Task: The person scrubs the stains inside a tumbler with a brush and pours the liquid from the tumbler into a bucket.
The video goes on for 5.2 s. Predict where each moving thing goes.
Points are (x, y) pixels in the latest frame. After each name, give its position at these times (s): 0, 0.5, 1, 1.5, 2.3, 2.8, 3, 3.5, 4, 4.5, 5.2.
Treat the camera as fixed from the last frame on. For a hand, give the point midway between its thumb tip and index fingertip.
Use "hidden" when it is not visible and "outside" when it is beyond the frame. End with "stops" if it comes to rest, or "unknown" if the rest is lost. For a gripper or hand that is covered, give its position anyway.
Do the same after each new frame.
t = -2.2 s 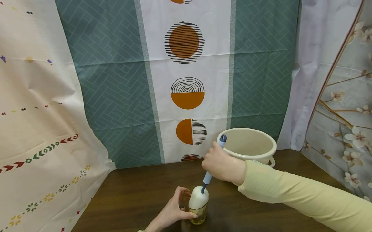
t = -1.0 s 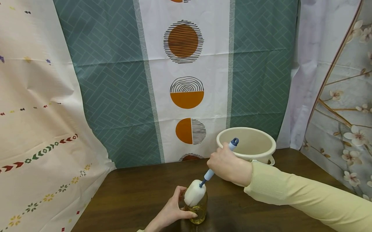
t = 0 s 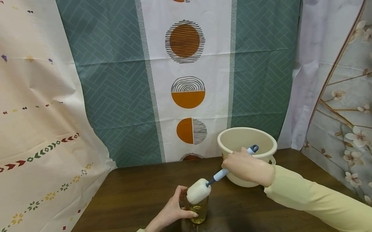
sponge brush with blue handle: (221, 175) (228, 179) (233, 179) (244, 179) (283, 191) (290, 202) (290, 204) (289, 207) (290, 208) stops
right hand: (229, 171) (240, 179) (243, 182) (252, 183) (293, 196) (299, 207) (298, 209) (297, 211) (296, 213) (297, 213) (283, 167)

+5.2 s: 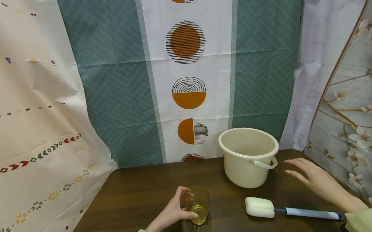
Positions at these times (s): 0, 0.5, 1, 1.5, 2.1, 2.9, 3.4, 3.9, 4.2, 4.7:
amber glass tumbler: (197, 206) (197, 206) (197, 206) (197, 206) (197, 206) (199, 206) (201, 205) (203, 201) (203, 192) (208, 177)
left hand: (191, 202) (191, 202) (192, 202) (191, 202) (191, 202) (194, 201) (198, 201) (201, 197) (202, 188) (207, 173)
right hand: (285, 168) (276, 148) (270, 141) (265, 140) (266, 142) stops

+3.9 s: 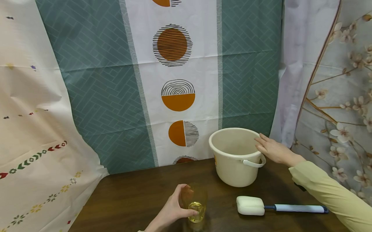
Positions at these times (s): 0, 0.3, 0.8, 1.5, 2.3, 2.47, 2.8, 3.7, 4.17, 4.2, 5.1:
amber glass tumbler: (194, 203) (194, 193) (198, 178) (203, 159) (206, 146) (206, 144) (205, 140) (206, 136) (207, 136) stops
left hand: (192, 199) (192, 190) (197, 175) (202, 154) (206, 142) (205, 139) (206, 136) (210, 134) (213, 134) stops

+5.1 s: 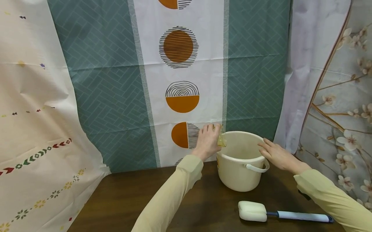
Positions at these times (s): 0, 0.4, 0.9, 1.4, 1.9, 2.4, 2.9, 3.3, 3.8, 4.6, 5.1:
amber glass tumbler: (213, 137) (214, 137) (215, 136) (218, 135) (221, 134) (215, 134) (205, 136) (205, 141) (205, 156) (194, 180) (194, 197)
left hand: (219, 136) (220, 137) (221, 134) (226, 133) (227, 134) (218, 133) (208, 134) (205, 139) (204, 152) (192, 176) (192, 192)

